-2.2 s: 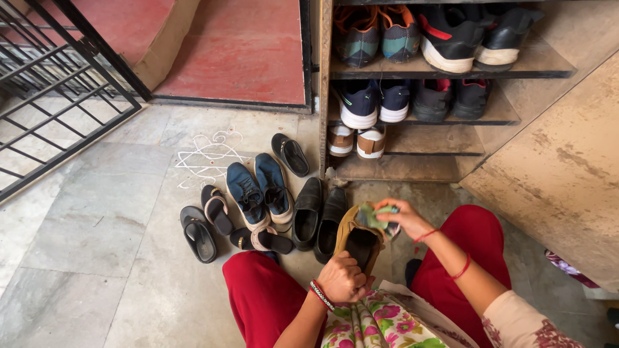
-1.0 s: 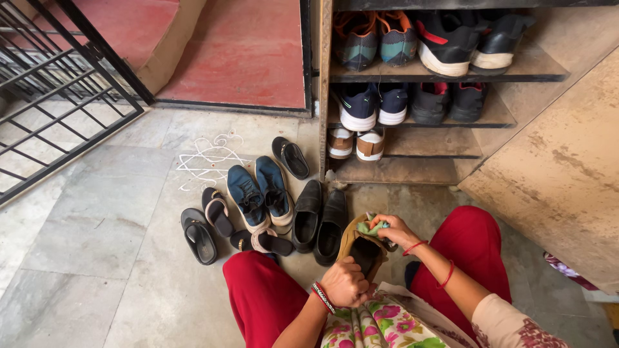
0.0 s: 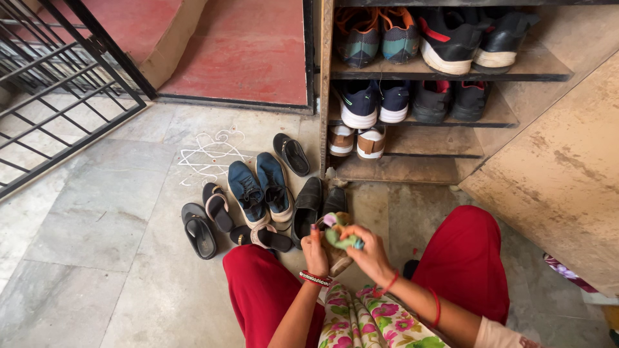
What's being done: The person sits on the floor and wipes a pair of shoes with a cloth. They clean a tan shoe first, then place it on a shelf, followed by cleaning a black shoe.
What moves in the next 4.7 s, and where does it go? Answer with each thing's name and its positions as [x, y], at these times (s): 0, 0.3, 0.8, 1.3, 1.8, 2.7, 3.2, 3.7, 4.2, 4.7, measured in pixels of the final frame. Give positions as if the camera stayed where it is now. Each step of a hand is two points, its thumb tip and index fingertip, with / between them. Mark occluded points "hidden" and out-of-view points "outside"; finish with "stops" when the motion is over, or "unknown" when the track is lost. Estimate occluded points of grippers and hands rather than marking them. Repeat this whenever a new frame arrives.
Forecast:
tan shoe: [335, 249] [332, 244] [346, 248] [332, 252] [342, 248] [335, 229] [333, 219] [328, 244] [402, 179] outside
multicolored cleaning cloth: [341, 235] [346, 253] [375, 218] [345, 231] [348, 229] [346, 227] [346, 240] [353, 260] [445, 235] [586, 39]
left hand: [312, 227]/[322, 248] [310, 232]/[329, 247] [300, 239]/[322, 247] [320, 219]/[340, 230] [307, 216]/[341, 212] [302, 216]/[337, 206] [292, 219]/[326, 205] [346, 234]/[341, 230] [386, 223]/[396, 206] [549, 49]/outside
right hand: [351, 249]/[343, 240] [356, 255]/[351, 251] [380, 221]/[375, 213] [355, 236]/[350, 228] [356, 258]/[349, 252] [354, 251]/[347, 243] [352, 248]/[348, 241] [353, 270]/[347, 259] [433, 247]/[417, 191] [616, 12]/outside

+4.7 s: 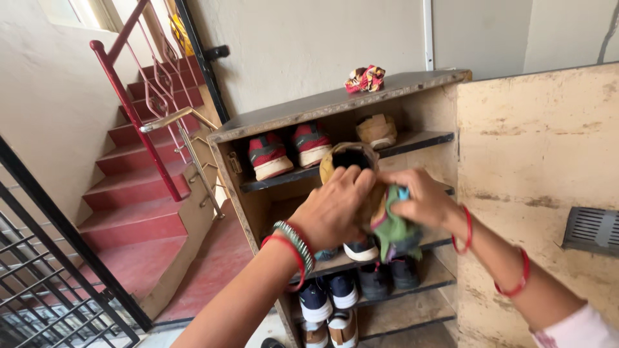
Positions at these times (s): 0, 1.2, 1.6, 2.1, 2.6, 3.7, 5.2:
tan shoe: [352, 179] [358, 134] [354, 125] hidden hidden hidden hidden
multicolored cleaning cloth: [395, 222] [401, 229] [396, 322] outside outside outside outside
left hand: [361, 236]/[371, 182] [355, 143]/[352, 125] [361, 191]/[368, 163] [260, 328]/[254, 325] outside outside outside
right hand: [397, 209]/[373, 181] [409, 223]/[394, 205] [409, 317]/[395, 301] outside outside outside outside/[398, 346]

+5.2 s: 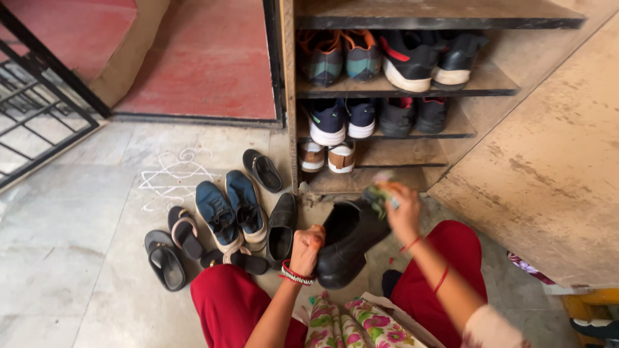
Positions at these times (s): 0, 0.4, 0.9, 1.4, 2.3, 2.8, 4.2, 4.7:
multicolored cleaning cloth: [380, 196] [373, 202] [366, 192] [363, 241] [342, 264] [398, 219] [336, 241] [343, 231]
black leather loafer: [350, 239] [346, 236] [347, 239] [378, 258] [379, 262] [368, 260] [333, 259] [331, 236]
left hand: [315, 235]/[314, 247] [325, 225]/[316, 242] [352, 265]/[327, 264] [371, 289]/[352, 292] [368, 303]/[367, 298] [365, 291]/[350, 293] [327, 219]/[321, 235] [291, 213]/[336, 221]
right hand: [389, 203]/[385, 190] [377, 213]/[372, 201] [380, 204]/[370, 194] [366, 236]/[354, 235] [351, 267]/[332, 272] [403, 215]/[395, 210] [348, 254]/[344, 239] [342, 267]/[333, 253]

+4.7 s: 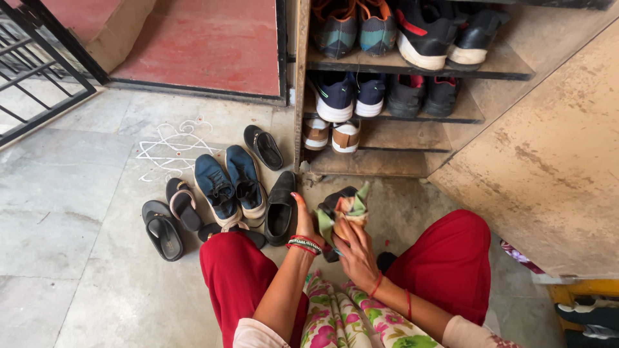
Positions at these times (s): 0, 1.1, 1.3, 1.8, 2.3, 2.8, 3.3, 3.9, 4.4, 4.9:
multicolored cleaning cloth: [345, 213] [347, 211] [334, 215] [347, 206] [359, 178] [351, 187] [346, 175] [360, 200] [339, 236] [357, 209]
black leather loafer: [334, 217] [311, 214] [319, 209] [344, 233] [346, 226] [344, 213] [345, 220] [367, 240] [374, 239] [367, 236]
left hand: [293, 193]/[337, 203] [314, 192]/[323, 212] [309, 196]/[328, 206] [331, 201]/[328, 224] [324, 233]/[309, 238] [354, 240]/[328, 238] [363, 260]/[342, 259] [375, 288]/[358, 280] [379, 291]/[361, 282] [377, 274]/[356, 271]
right hand: [342, 249]/[334, 234] [351, 245]/[348, 235] [336, 234]/[336, 232] [354, 214]/[347, 203] [373, 180]/[367, 176] [361, 198]/[357, 187] [360, 191]/[351, 182] [367, 197]/[363, 195] [345, 240]/[346, 242] [371, 210]/[366, 208]

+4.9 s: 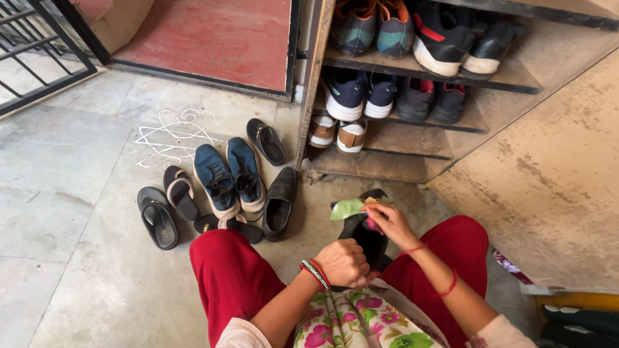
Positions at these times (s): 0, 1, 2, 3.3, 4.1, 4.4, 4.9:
multicolored cleaning cloth: [355, 210] [336, 197] [364, 185] [340, 191] [338, 213] [326, 185] [319, 194]
black leather loafer: [366, 237] [334, 218] [351, 229] [331, 240] [323, 187] [322, 205] [323, 223]
left hand: [374, 275]/[353, 271] [315, 198]/[317, 211] [331, 220]/[321, 231] [327, 202]/[324, 204] [305, 196]/[309, 191] [318, 198]/[323, 195] [315, 191]/[317, 212]
right hand: [369, 211]/[365, 209] [343, 202]/[346, 197] [373, 183]/[364, 183] [343, 205]/[338, 189] [340, 217]/[348, 202] [324, 197]/[316, 190] [339, 211]/[334, 196]

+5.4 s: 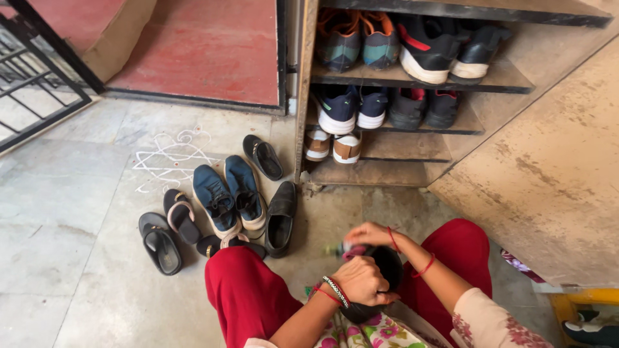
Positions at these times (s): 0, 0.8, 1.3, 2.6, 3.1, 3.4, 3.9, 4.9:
multicolored cleaning cloth: [347, 250] [372, 209] [352, 207] [399, 183] [362, 196] [334, 207] [378, 187] [346, 228]
black leather loafer: [374, 278] [375, 255] [363, 242] [379, 213] [351, 233] [337, 219] [372, 242] [372, 247]
left hand: [396, 300]/[371, 292] [390, 290]/[365, 286] [380, 280]/[359, 279] [366, 255]/[355, 218] [357, 220]/[343, 234] [310, 209]/[318, 228] [345, 243]/[331, 252] [373, 265]/[351, 264]
right hand: [351, 240]/[346, 239] [377, 208]/[375, 202] [367, 218]/[360, 213] [398, 194]/[397, 181] [358, 200]/[365, 191] [343, 242]/[337, 226] [390, 189]/[386, 185] [350, 222]/[347, 224]

